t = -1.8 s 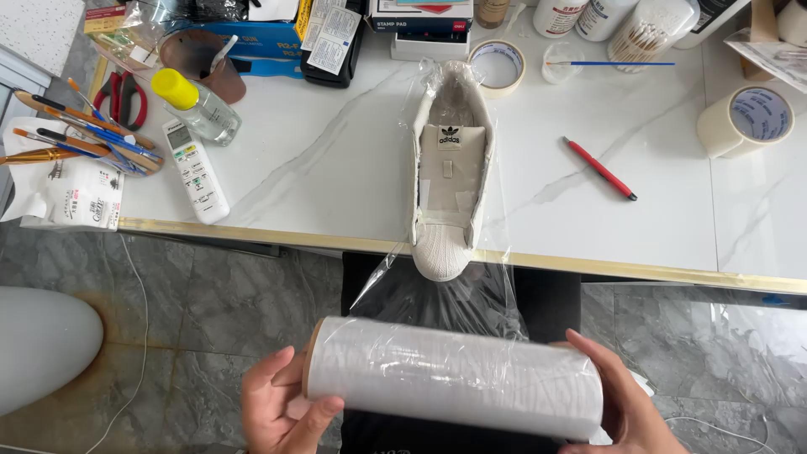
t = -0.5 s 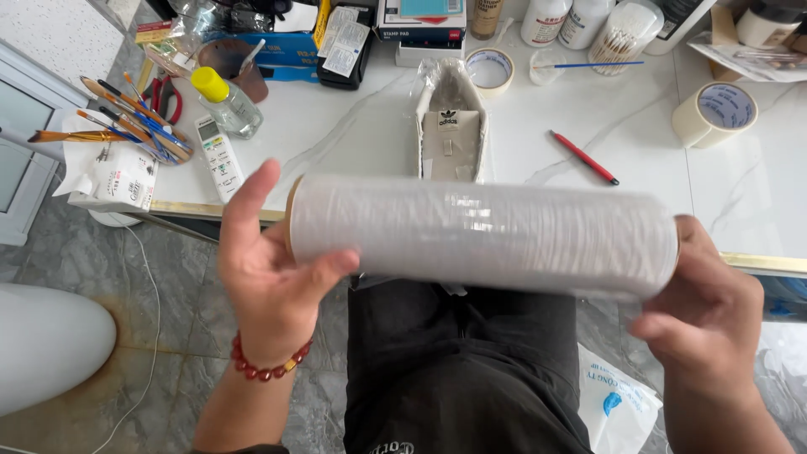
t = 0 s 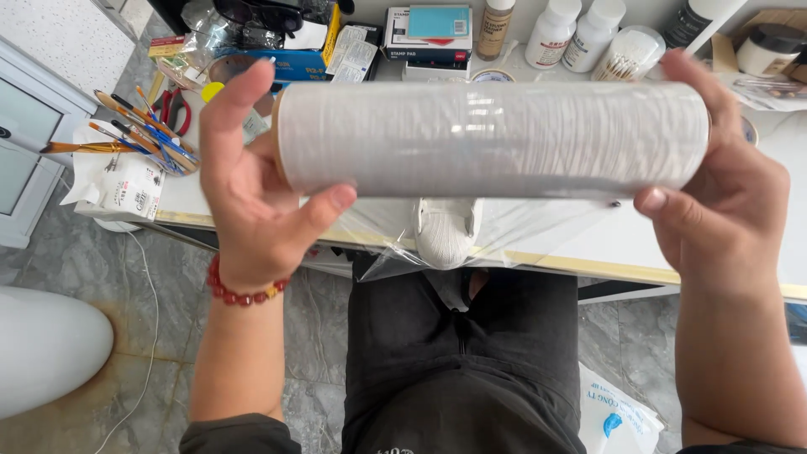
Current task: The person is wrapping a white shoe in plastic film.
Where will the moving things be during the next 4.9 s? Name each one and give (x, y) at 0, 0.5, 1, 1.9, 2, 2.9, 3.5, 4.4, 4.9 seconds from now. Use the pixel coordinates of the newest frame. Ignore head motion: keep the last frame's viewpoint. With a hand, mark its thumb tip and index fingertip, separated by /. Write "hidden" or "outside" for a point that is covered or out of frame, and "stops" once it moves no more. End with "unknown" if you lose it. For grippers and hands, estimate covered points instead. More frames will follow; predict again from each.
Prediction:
white Adidas shoe: (446, 217) (446, 217) (446, 217) (446, 217) (446, 217) (446, 217) (446, 217) (446, 217) (471, 120)
roll of plastic film: (489, 140) (473, 30) (455, 8) (452, 26) (453, 22) (455, 29) (473, 27) (460, 17) (459, 21)
left hand: (350, 184)/(262, 66) (364, 46)/outside (365, 17)/outside outside (382, 13)/outside (379, 69)/(350, 34) (420, 272)/(419, 261) (407, 92)/(371, 92) (450, 92)/(446, 105)
right hand: (644, 186)/(648, 115) (602, 35)/outside (560, 3)/outside (528, 35)/(518, 20) (526, 27)/(518, 21) (528, 10)/(511, 23) (533, 10)/(512, 16) (534, 14)/(515, 20) (533, 14)/(512, 24)

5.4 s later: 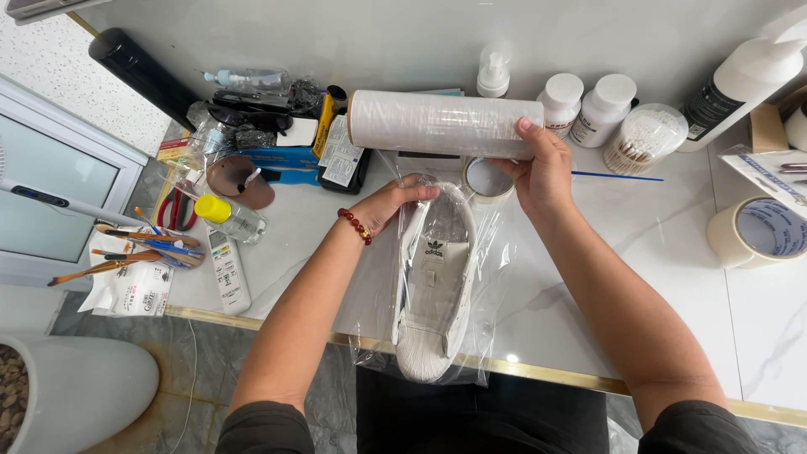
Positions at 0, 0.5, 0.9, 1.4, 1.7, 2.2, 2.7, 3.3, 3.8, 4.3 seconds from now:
white Adidas shoe: (432, 280) (433, 281) (433, 281) (436, 283) (436, 278) (410, 317) (381, 404) (377, 437) (371, 429) (380, 402)
roll of plastic film: (446, 125) (448, 122) (454, 119) (455, 120) (452, 121) (419, 149) (393, 231) (386, 284) (401, 306) (414, 311)
left hand: (434, 190)/(441, 186) (342, 183)/(366, 170) (341, 191)/(350, 190) (437, 193)/(444, 190) (439, 200)/(449, 191) (402, 228)/(424, 200) (372, 320)/(394, 275) (345, 321)/(365, 312) (325, 278)/(364, 265) (304, 231)/(357, 210)
right hand: (527, 119)/(507, 122) (530, 121)/(511, 119) (533, 119)/(519, 113) (539, 118)/(521, 117) (540, 117)/(519, 119) (527, 137)/(499, 141) (493, 204)/(467, 206) (470, 291)/(464, 280) (476, 311)/(476, 313) (486, 333)/(485, 310)

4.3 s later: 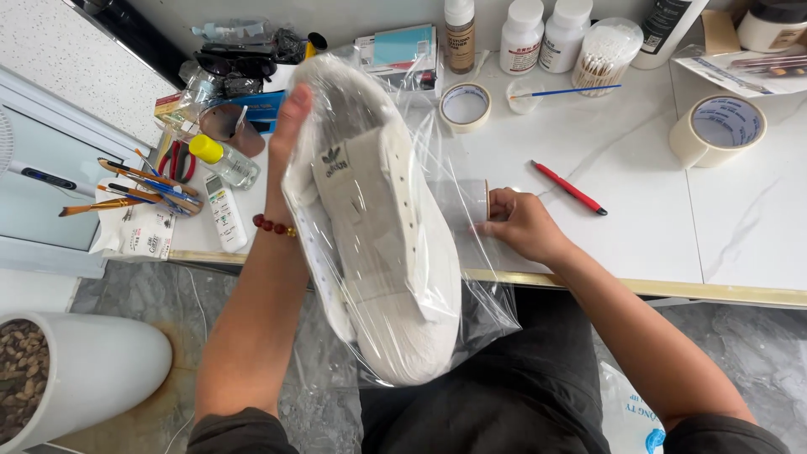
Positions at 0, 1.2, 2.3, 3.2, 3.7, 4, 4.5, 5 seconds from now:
white Adidas shoe: (371, 221) (380, 142) (364, 147) (357, 185) stops
roll of plastic film: (410, 214) (450, 230) (451, 227) (477, 234) (454, 223) (454, 219) (465, 215) (504, 223)
left hand: (297, 86)/(343, 79) (287, 66)/(321, 61) (288, 118)/(309, 125) (281, 161)/(293, 167) (259, 177)/(292, 176) (263, 180)/(288, 174) (378, 190)/(360, 149) (454, 240)/(461, 190)
right hand: (476, 226)/(475, 209) (510, 168)/(512, 180) (503, 168)/(504, 158) (466, 172)/(482, 145) (420, 247)/(419, 225) (419, 243)/(419, 222) (442, 248)/(433, 226) (481, 284)/(483, 248)

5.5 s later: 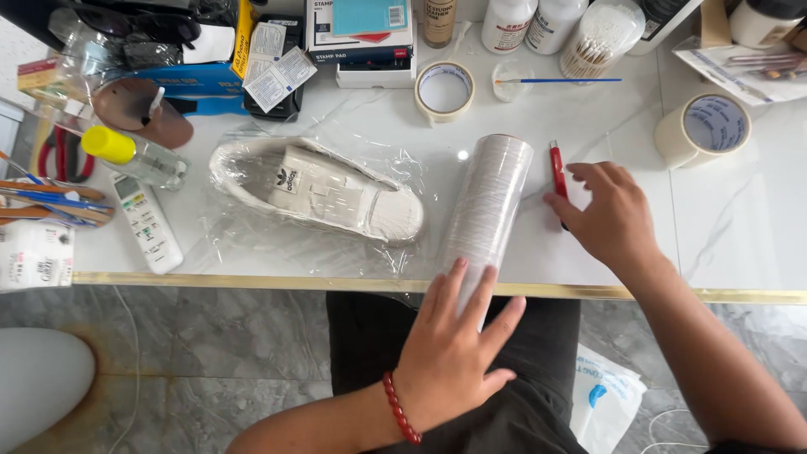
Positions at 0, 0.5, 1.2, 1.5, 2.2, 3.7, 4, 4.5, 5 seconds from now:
roll of plastic film: (483, 230) (463, 240) (469, 234) (470, 230) (475, 235) (467, 239) (473, 234) (480, 238) (484, 242)
red utility knife: (559, 180) (513, 196) (417, 286) (418, 284) (423, 254) (495, 91) (509, 126) (528, 130) (543, 139)
left hand: (514, 376)/(520, 300) (496, 343)/(487, 325) (502, 327)/(495, 320) (499, 320)/(487, 313) (504, 334)/(497, 325) (421, 310)/(427, 295) (425, 302)/(427, 289) (417, 149)/(417, 141) (413, 157)/(412, 160)
right hand: (554, 192)/(569, 167) (522, 203)/(502, 194) (435, 282)/(423, 274) (439, 281)/(418, 274) (444, 244)/(423, 239) (499, 108)/(502, 91) (480, 154)/(491, 146) (496, 153)/(515, 156) (509, 167)/(543, 177)

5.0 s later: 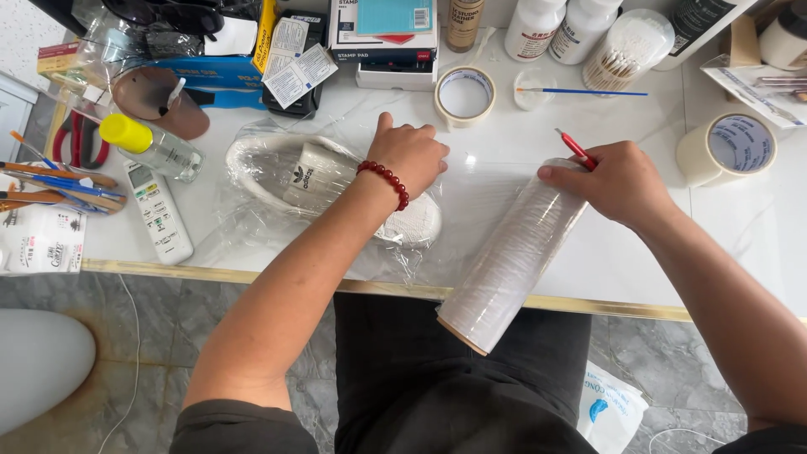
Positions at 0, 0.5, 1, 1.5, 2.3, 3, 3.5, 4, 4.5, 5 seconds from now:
roll of plastic film: (514, 257) (592, 264) (691, 237) (782, 213) (662, 229) stops
red utility knife: (580, 151) (727, 178) hidden hidden (562, 202) stops
left hand: (440, 163)/(437, 165) (437, 162)/(430, 171) (444, 167)/(427, 171) (394, 169)/(393, 133) (263, 279)/(241, 266) (392, 258)/(381, 241) (392, 248)/(397, 246) (391, 234)/(389, 246) (405, 231)/(429, 190) (408, 235)/(422, 207)
right hand: (542, 178)/(575, 190) (662, 203)/(688, 209) unknown

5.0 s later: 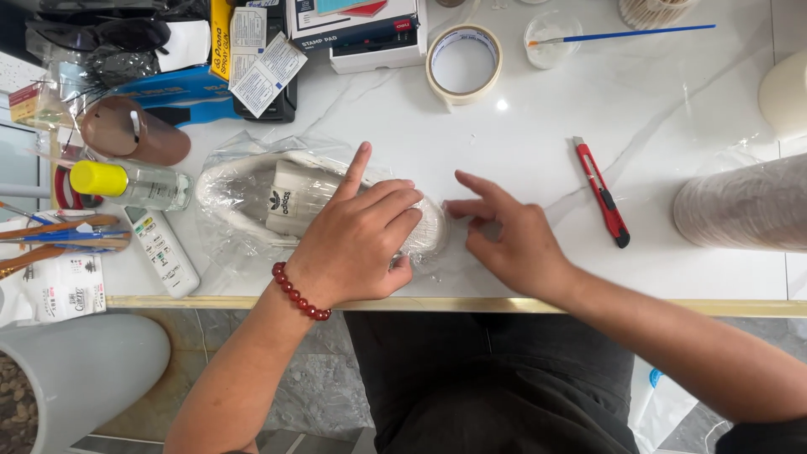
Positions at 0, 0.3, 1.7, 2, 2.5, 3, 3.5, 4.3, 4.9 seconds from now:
white Adidas shoe: (318, 206) (318, 206) (318, 206) (318, 206) (320, 208) (317, 201) (301, 209) (298, 209) (306, 211)
left hand: (400, 255)/(412, 221) (399, 249)/(419, 209) (403, 252)/(426, 210) (397, 251)/(421, 206) (246, 302)/(207, 291) (250, 245)/(219, 222) (248, 247)/(223, 223) (259, 258)/(223, 197) (313, 245)/(238, 203)
right hand: (472, 238)/(462, 172) (454, 263)/(463, 194) (509, 257)/(489, 221) (487, 284)/(494, 220) (407, 266)/(403, 161) (364, 279)/(352, 266) (355, 253)/(358, 259) (381, 220)/(399, 226) (352, 245)/(361, 223)

